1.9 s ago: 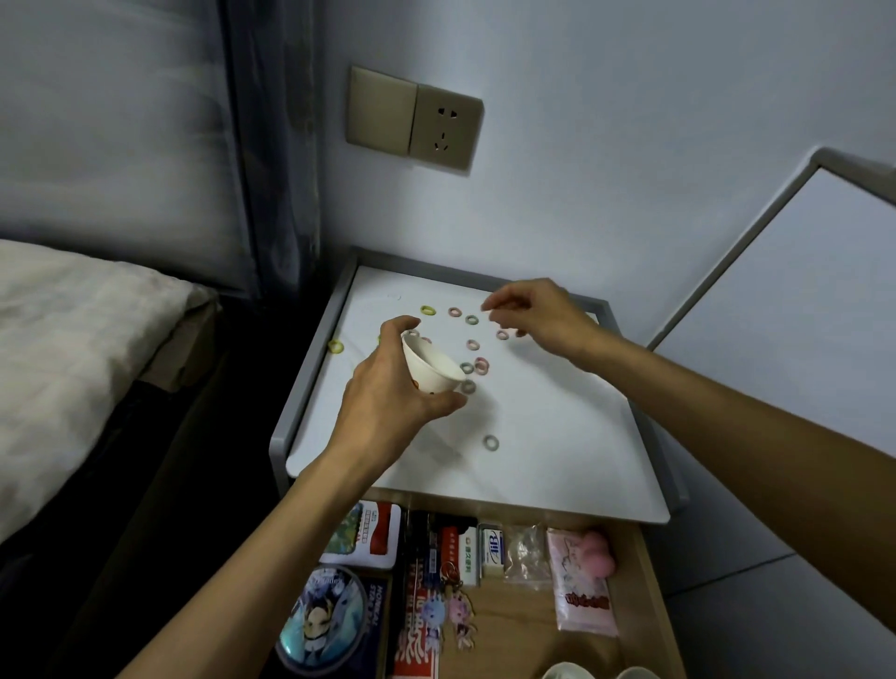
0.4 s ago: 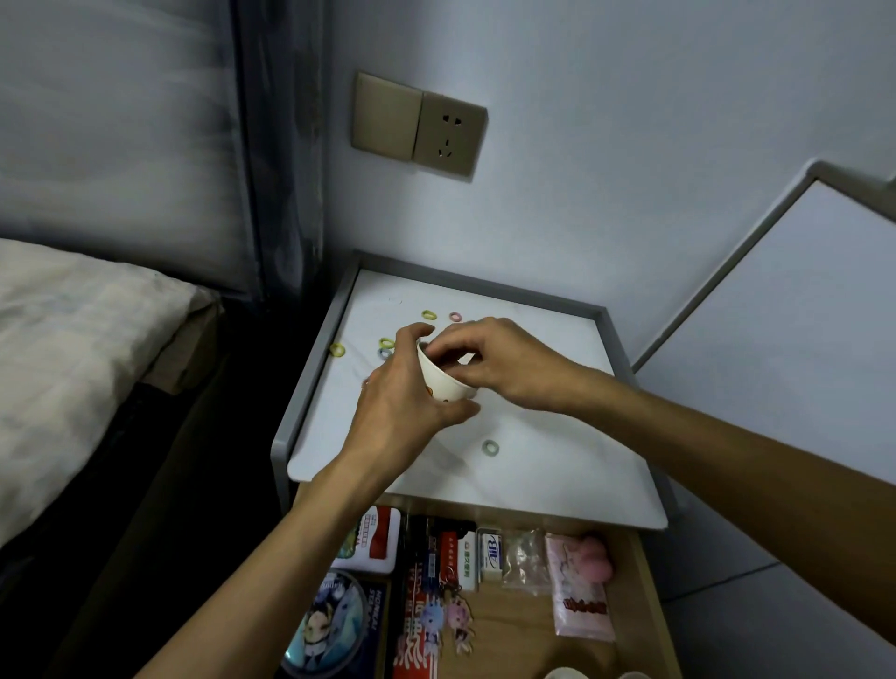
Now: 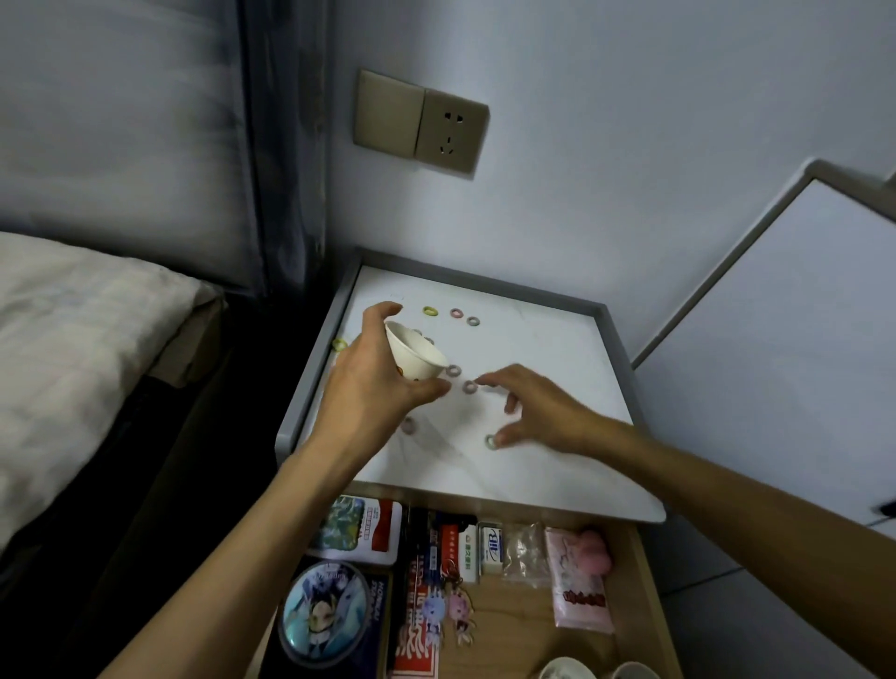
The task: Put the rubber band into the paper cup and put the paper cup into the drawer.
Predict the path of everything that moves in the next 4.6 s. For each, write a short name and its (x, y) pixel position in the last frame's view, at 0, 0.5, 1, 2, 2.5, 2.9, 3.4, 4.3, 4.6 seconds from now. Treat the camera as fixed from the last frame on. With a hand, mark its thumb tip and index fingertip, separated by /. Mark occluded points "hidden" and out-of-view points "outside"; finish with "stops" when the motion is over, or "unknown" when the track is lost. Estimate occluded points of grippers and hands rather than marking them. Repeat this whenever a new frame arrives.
white paper cup: (416, 354) (400, 350) (401, 353) (350, 330) (363, 334) (354, 328) (332, 322) (352, 330) (330, 325)
pale green rubber band: (490, 441) (456, 377) (432, 330) hidden hidden hidden hidden hidden hidden
yellow rubber band: (430, 311) (430, 311) (430, 311) (422, 310) (406, 279) hidden hidden hidden hidden
gray rubber band: (470, 386) (447, 384) hidden hidden hidden hidden hidden hidden hidden
left hand: (453, 385)/(401, 302) (436, 380)/(384, 296) (439, 385)/(387, 297) (390, 357)/(329, 280) (402, 361)/(341, 286) (396, 356)/(333, 282) (370, 348)/(305, 277) (389, 359)/(341, 289) (364, 358)/(315, 290)
right hand: (491, 441)/(474, 387) (447, 393)/(446, 381) (436, 343)/(433, 333) (414, 309)/(426, 309) (402, 287)/(400, 286) (385, 286)/(371, 277) (414, 355)/(413, 344) (344, 304)/(326, 298) (386, 300)/(389, 281)

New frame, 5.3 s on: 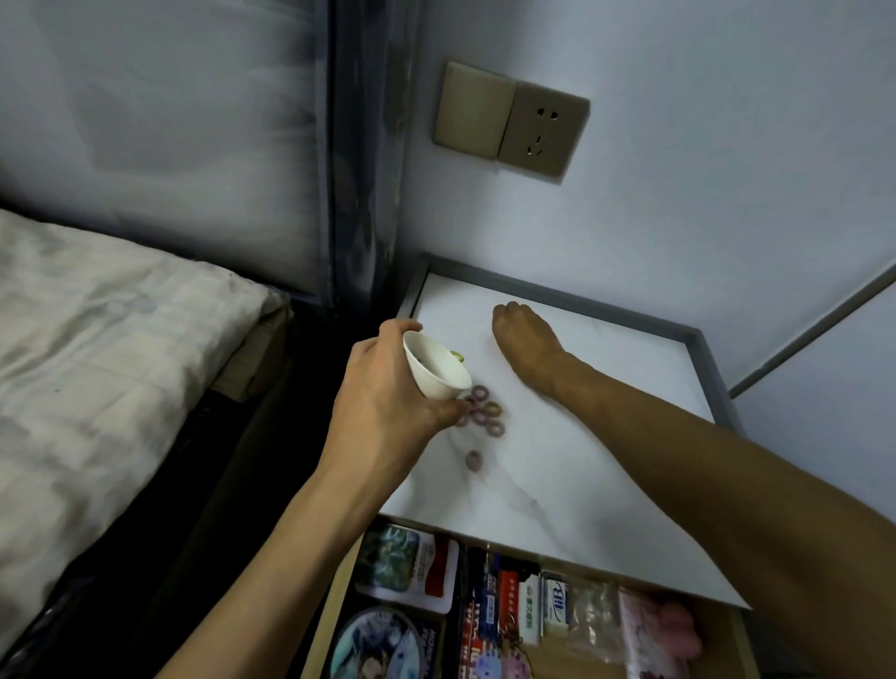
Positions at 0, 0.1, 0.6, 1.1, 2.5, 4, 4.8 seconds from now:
white paper cup: (437, 368) (446, 375) (495, 406) (564, 482) (416, 374) (400, 388) (402, 391)
white floss pick: hidden hidden (561, 403) outside hidden hidden hidden
bunch of pink and purple rubber bands: (482, 412) (482, 412) hidden hidden (468, 421) (463, 424) (465, 417)
left hand: (471, 404)/(423, 321) (481, 414)/(435, 330) (525, 454)/(484, 362) (591, 542)/(554, 432) (459, 418)/(407, 337) (446, 428)/(391, 350) (446, 427)/(391, 353)
right hand: (522, 330)/(504, 315) (539, 336)/(523, 331) (566, 405)/(572, 410) outside (494, 418)/(490, 421) (474, 400)/(463, 374) (470, 414)/(470, 421)

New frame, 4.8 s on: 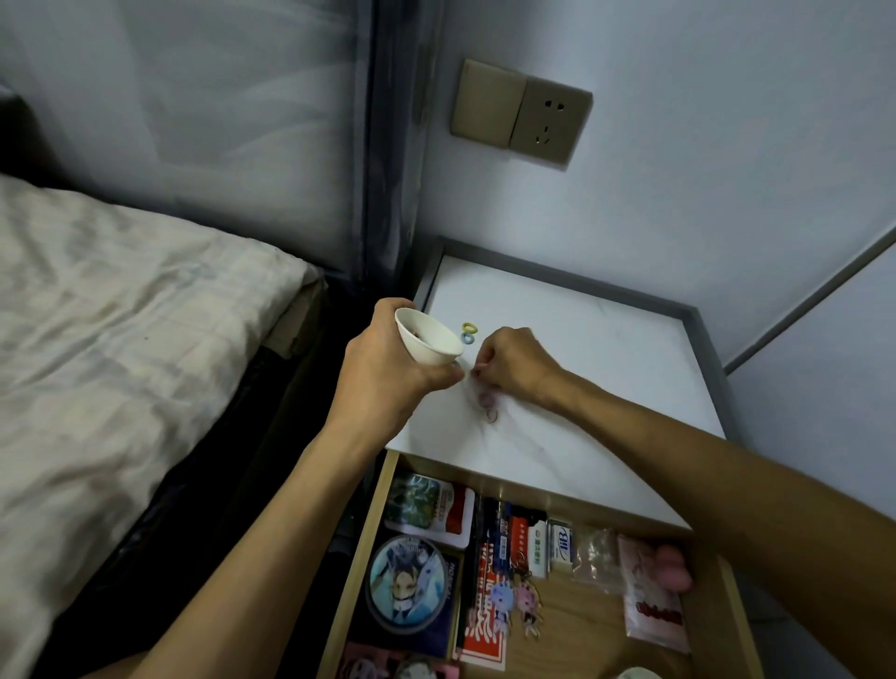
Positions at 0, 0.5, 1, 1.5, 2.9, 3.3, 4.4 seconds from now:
white paper cup: (428, 339) (447, 348) (405, 319) (388, 306) (371, 305) (394, 319) (451, 360)
pink rubber band: (490, 414) (490, 414) (490, 414) (490, 414) (490, 414) (490, 414) (509, 425)
purple rubber band: (486, 399) (486, 399) (486, 399) (486, 399) (486, 399) (486, 399) (509, 418)
bunch of pink and purple rubber bands: (479, 372) (450, 330) (411, 315) (393, 303) (373, 299) (398, 315) (456, 361)
left hand: (466, 368)/(418, 308) (480, 380)/(441, 312) (446, 351)/(396, 288) (429, 334)/(376, 276) (425, 328)/(359, 271) (433, 348)/(384, 290) (483, 394)/(442, 325)
right hand: (482, 372)/(482, 378) (445, 341)/(429, 333) (477, 315)/(479, 304) (438, 371)/(442, 365) (418, 341)/(426, 319) (457, 359)/(450, 362) (520, 428)/(510, 423)

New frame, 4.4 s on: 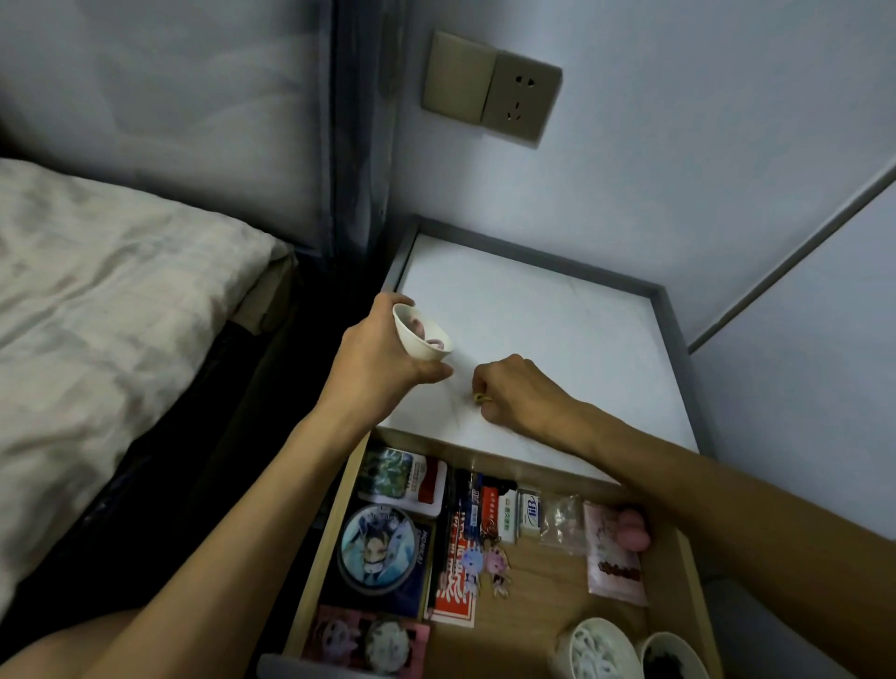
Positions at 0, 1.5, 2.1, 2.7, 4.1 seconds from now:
white paper cup: (421, 335) (588, 460) (528, 631) (524, 641) hidden
wooden drawer with gray front: (504, 574) (504, 574) (504, 574) (504, 574) (517, 481)
left hand: (452, 367)/(413, 300) (629, 460)/(596, 404) (519, 595)/(523, 588) (526, 601)/(521, 580) (500, 472)/(486, 448)
right hand: (491, 403)/(483, 398) (604, 435)/(605, 456) (575, 620)/(561, 614) outside (574, 476)/(578, 459)

